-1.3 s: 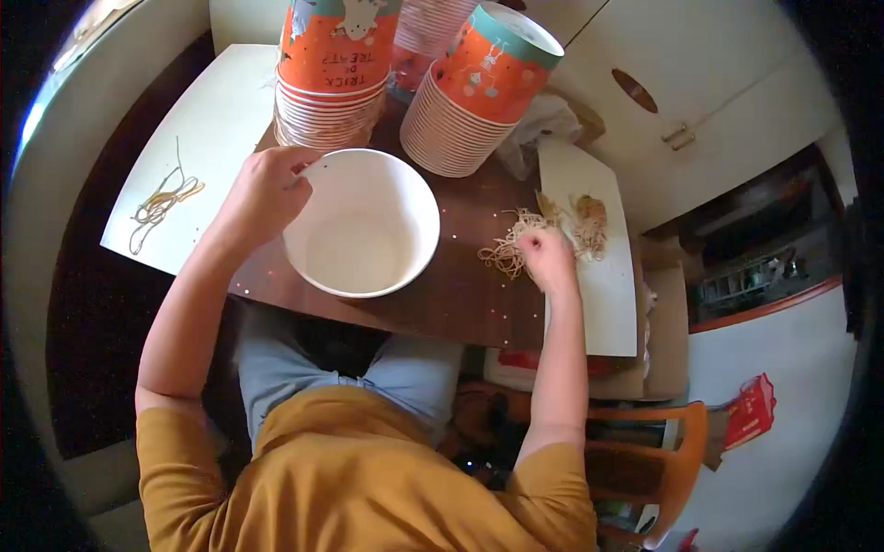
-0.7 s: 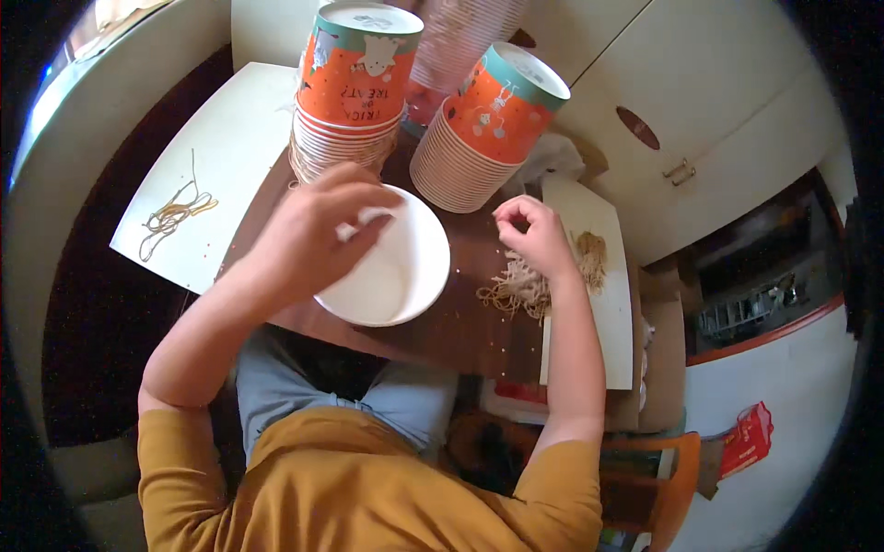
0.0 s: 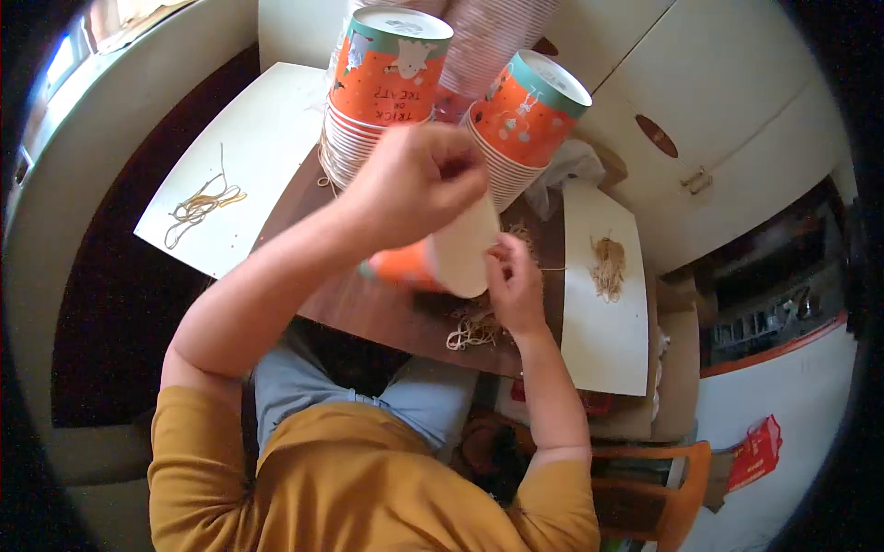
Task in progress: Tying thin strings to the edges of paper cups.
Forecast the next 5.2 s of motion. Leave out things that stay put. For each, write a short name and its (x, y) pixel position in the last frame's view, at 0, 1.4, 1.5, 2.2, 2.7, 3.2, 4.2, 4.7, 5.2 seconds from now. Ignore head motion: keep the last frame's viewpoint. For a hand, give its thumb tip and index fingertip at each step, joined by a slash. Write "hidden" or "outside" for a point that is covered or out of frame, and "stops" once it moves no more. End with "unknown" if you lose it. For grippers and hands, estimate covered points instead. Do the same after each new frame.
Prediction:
orange paper cup with white inside: (439, 254) (357, 267) (379, 262) (381, 284) (381, 284) (381, 284) (397, 276) (408, 248) (381, 211)
thin beige string: (495, 240) (471, 339) (559, 227) (423, 222) (394, 234) (369, 240) (460, 260) (361, 274) (390, 273)
left hand: (477, 175)/(469, 177) (299, 225)/(316, 195) (319, 215)/(336, 190) (371, 216)/(379, 217) (381, 238)/(382, 235) (348, 243)/(355, 229) (342, 242)/(349, 235) (344, 269)/(345, 265) (369, 264)/(379, 264)
right hand: (486, 260)/(496, 236) (564, 277)/(562, 268) (573, 239)/(567, 225) (428, 223)/(426, 222) (398, 244)/(400, 232) (376, 245)/(379, 244) (359, 236)/(362, 243) (402, 328)/(418, 287) (399, 286)/(399, 268)

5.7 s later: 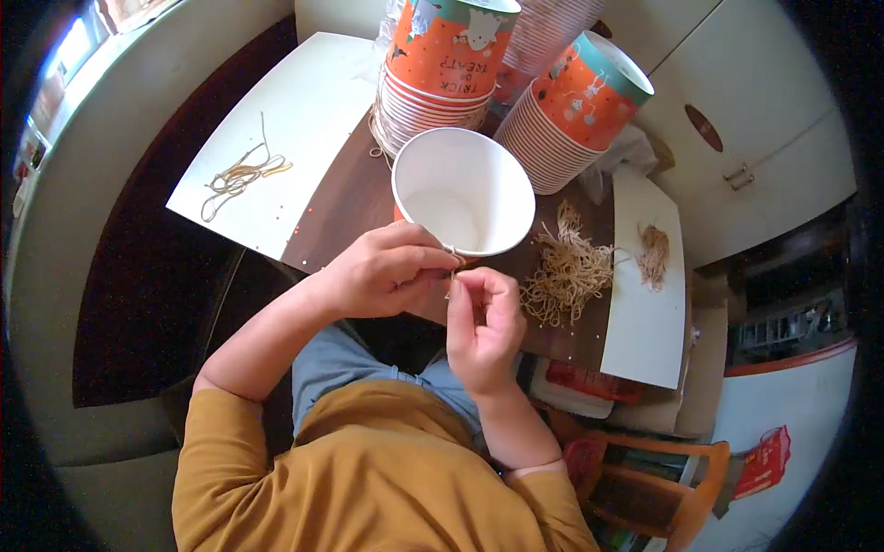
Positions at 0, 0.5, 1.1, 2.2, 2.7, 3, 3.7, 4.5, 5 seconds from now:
orange paper cup with white inside: (461, 195) (467, 204) (442, 192) (426, 183) (432, 182) (433, 181) (435, 182) (441, 180) (448, 181)
thin beige string: (454, 268) (449, 278) (428, 260) (411, 260) (422, 250) (419, 258) (429, 248) (424, 248) (426, 254)
left hand: (434, 282)/(449, 263) (428, 285)/(446, 273) (420, 265)/(417, 262) (396, 259)/(402, 246) (406, 256)/(406, 249) (414, 264)/(418, 249) (416, 255)/(422, 246) (422, 263)/(412, 250) (414, 266)/(422, 250)
right hand: (451, 286)/(462, 275) (467, 285)/(474, 265) (435, 266)/(435, 259) (427, 247)/(416, 242) (435, 251)/(425, 244) (437, 250)/(425, 246) (445, 251)/(432, 248) (443, 249)/(428, 245) (438, 248)/(426, 249)

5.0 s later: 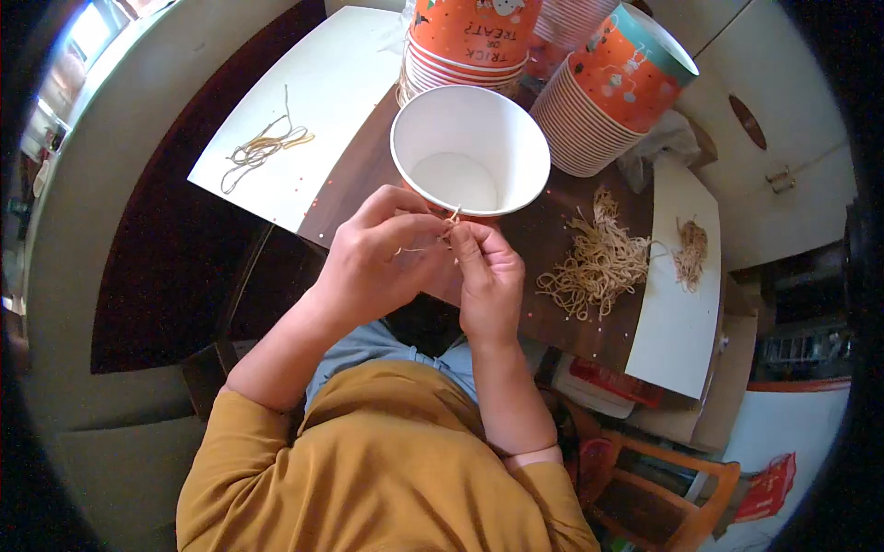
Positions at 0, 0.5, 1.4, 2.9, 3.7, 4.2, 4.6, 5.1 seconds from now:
orange paper cup with white inside: (468, 153) (466, 154) (468, 150) (486, 195) (496, 201) (497, 193) (502, 194) (473, 209)
thin beige string: (445, 233) (448, 235) (459, 221) (464, 292) (505, 188) (491, 262) (573, 238) (485, 313)
left hand: (431, 246)/(440, 229) (432, 240)/(437, 229) (442, 231)/(439, 217) (378, 338)/(384, 332) (433, 198)/(423, 233) (501, 180)/(478, 213) (455, 115)/(442, 99) (448, 135)/(444, 133)
right hand: (459, 228)/(446, 228) (460, 217)/(446, 213) (462, 225)/(453, 228) (562, 257)/(557, 251) (587, 163)/(574, 188) (447, 210)/(443, 135) (533, 124)/(537, 120) (535, 179)/(542, 180)

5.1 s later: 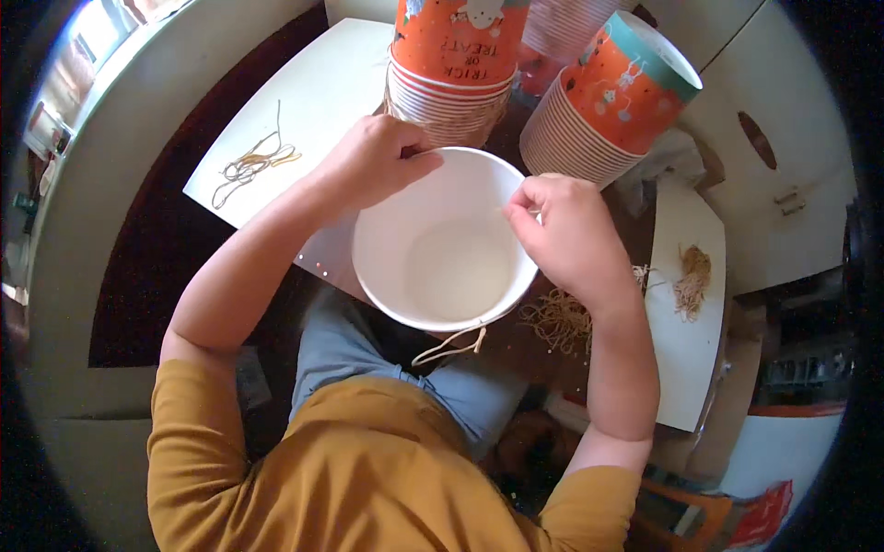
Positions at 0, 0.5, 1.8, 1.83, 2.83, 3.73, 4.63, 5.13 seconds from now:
orange paper cup with white inside: (446, 239) (434, 243) (440, 248) (440, 248) (461, 281) (486, 281) stops
thin beige string: (453, 346) (441, 344) (460, 346) (460, 346) (477, 195) (561, 295) (559, 295) (554, 287)
left hand: (425, 160)/(424, 156) (419, 169)/(411, 162) (411, 172)/(415, 166) (411, 174)/(415, 169) (406, 235)/(409, 215) (393, 261)/(402, 242) (399, 267)/(404, 253) (400, 267)/(398, 256)
right hand: (513, 208)/(521, 209) (504, 215)/(514, 215) (512, 216)/(520, 220) (512, 216)/(520, 220) (498, 192)/(502, 184) (430, 253)/(434, 264) (424, 258)/(424, 269) (417, 260)/(416, 275)

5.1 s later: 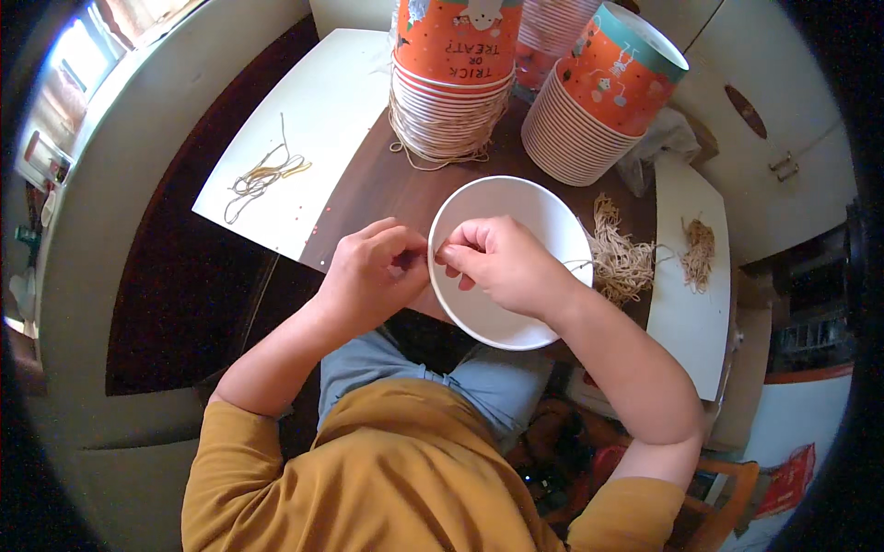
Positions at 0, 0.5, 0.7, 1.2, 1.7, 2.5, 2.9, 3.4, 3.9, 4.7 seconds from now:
orange paper cup with white inside: (510, 264) (510, 253) (510, 243) (503, 229) (513, 228) (509, 218) (507, 216) (503, 215) (508, 217) (522, 286)
thin beige string: (575, 264) (474, 243) (447, 269) (458, 272) (447, 268) (453, 270) (464, 270) (463, 262) (428, 239) (446, 274)
left hand: (425, 260)/(422, 249) (393, 259)/(395, 260) (391, 264)/(397, 270) (448, 290)/(427, 252) (426, 280)/(424, 278) (457, 279)/(449, 265) (354, 341)/(344, 338) (447, 264)/(472, 295) (412, 233)/(429, 232) (467, 299)/(481, 301)
right hand: (440, 252)/(441, 267) (438, 330)/(459, 266) (475, 322)/(473, 284) (476, 307)/(479, 285) (484, 300)/(484, 280) (481, 288)/(485, 269) (493, 279)/(491, 261) (487, 278)/(490, 258) (501, 285)/(512, 265) (463, 249)/(467, 231)

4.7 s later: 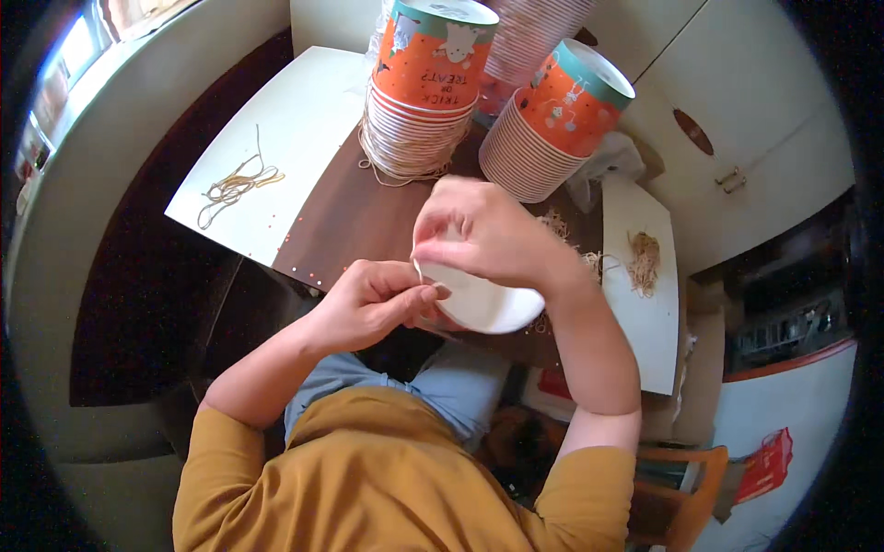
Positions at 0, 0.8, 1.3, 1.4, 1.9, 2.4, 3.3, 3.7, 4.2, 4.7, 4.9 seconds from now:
orange paper cup with white inside: (483, 283) (465, 284) (446, 215) (429, 204) (395, 200) (395, 201) (396, 204) (390, 204) (403, 197) (406, 204) (386, 214)
thin beige string: (418, 272) (419, 330) (415, 266) (413, 267) (386, 257) (385, 251) (395, 249) (387, 254) (393, 250) (407, 227) (374, 242)
left hand: (436, 295)/(447, 299) (399, 323)/(412, 311) (412, 279)/(416, 271) (410, 279)/(412, 272) (390, 273)/(385, 267) (389, 276)/(386, 270) (393, 285)/(389, 274) (379, 282)/(381, 276) (380, 272)/(383, 273) (389, 296)/(382, 290) (371, 308)/(369, 305)
right hand: (432, 251)/(436, 236) (424, 352)/(432, 343) (439, 289)/(443, 282) (432, 286)/(436, 276) (407, 274)/(394, 266) (413, 268)/(396, 261) (419, 273)/(402, 269) (424, 263)/(401, 262) (419, 262)/(410, 267) (383, 292)/(393, 278) (393, 282)/(402, 279)

